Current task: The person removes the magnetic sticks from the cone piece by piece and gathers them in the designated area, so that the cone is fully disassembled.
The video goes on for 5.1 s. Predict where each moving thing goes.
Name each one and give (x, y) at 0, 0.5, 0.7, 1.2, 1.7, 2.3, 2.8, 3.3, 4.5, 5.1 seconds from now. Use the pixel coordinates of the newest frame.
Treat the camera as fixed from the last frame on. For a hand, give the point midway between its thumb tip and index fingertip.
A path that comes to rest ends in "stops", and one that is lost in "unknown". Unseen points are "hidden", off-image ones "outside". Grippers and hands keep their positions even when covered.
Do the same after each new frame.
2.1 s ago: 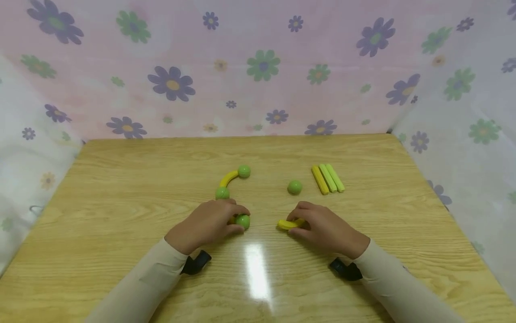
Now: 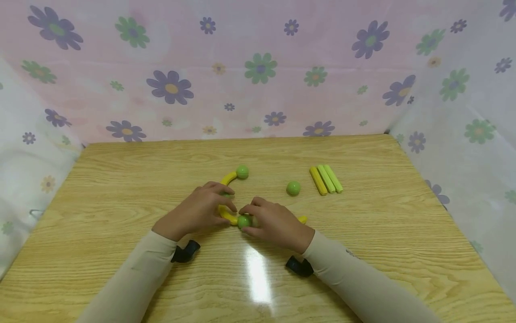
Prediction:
green magnetic ball: (244, 222) (247, 223) (249, 223) (267, 191) (300, 173) (306, 180) (306, 181) (306, 181) (310, 182) (310, 182)
green magnetic ball: (227, 196) hidden hidden hidden hidden hidden hidden hidden (225, 205) (227, 208)
green magnetic ball: (242, 171) (238, 174) (237, 174) (237, 174) (237, 174) (237, 174) (237, 174) (237, 174) (233, 176) (231, 178)
curved yellow magnetic stick: (227, 215) (229, 220) (230, 222) (230, 221) (231, 221) (230, 221) (230, 221) (230, 221) (234, 223) (237, 224)
left hand: (236, 221) (240, 227) (241, 228) (242, 228) (242, 228) (242, 228) (242, 228) (243, 227) (233, 210) (235, 213)
right hand: (246, 224) (247, 228) (248, 225) (268, 192) (302, 176) (309, 180) (309, 182) (311, 179) (250, 221) (246, 229)

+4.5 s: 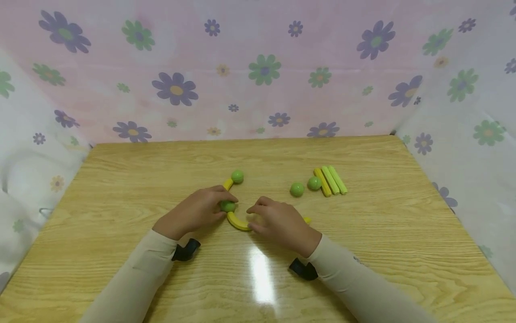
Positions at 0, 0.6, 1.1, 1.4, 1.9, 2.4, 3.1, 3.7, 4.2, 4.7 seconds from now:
green magnetic ball: (228, 205) (231, 208) (231, 210) (231, 210) (230, 211) (231, 211) (232, 210) (233, 210) (241, 211) (240, 211)
green magnetic ball: (237, 177) (235, 179) (238, 179) (238, 180) (236, 180) (235, 179) (234, 180) (233, 179) (229, 183) (229, 183)
curved yellow magnetic stick: (237, 223) (241, 225) (243, 223) (253, 216) (284, 209) (294, 212) stops
curved yellow magnetic stick: (227, 186) (227, 188) (228, 188) (229, 189) (227, 189) (227, 188) (226, 188) (226, 187) (230, 203) (226, 202)
left hand: (237, 211) (239, 214) (240, 215) (240, 215) (240, 215) (240, 215) (240, 215) (242, 213) (249, 213) (236, 210)
right hand: (253, 222) (249, 230) (254, 226) (264, 221) (293, 213) (302, 215) (302, 217) (299, 214) (279, 214) (250, 213)

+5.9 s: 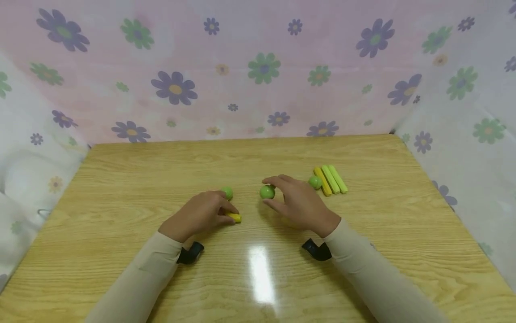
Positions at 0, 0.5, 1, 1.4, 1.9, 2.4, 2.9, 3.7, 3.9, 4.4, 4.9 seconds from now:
green magnetic ball: (267, 192) (300, 169) (304, 170) stops
green magnetic ball: (227, 193) (226, 193) (227, 193) (226, 192) (226, 192) (226, 193) (228, 194) (231, 194) (232, 194) (233, 201) (233, 203)
left hand: (241, 222) (241, 222) (241, 221) (241, 221) (241, 221) (241, 221) (245, 220) (239, 195) (238, 196) (240, 203) (241, 204)
right hand: (268, 193) (302, 171) (306, 171) (307, 174) (306, 174) (307, 172) (298, 171) (249, 211) (245, 216) (247, 226) (250, 227)

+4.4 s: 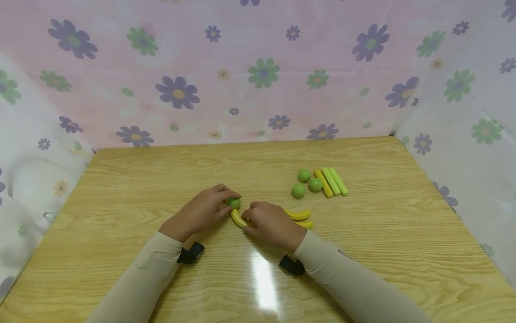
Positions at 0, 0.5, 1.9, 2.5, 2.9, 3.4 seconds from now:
green magnetic ball: (234, 203) (234, 204) (237, 205) (237, 204) (239, 204) (268, 187)
curved yellow magnetic stick: (239, 221) (241, 221) (286, 242) (293, 241) stops
left hand: (241, 205) (242, 205) (245, 206) (245, 205) (248, 204) (275, 189)
right hand: (248, 227) (251, 228) (298, 248) (307, 245) stops

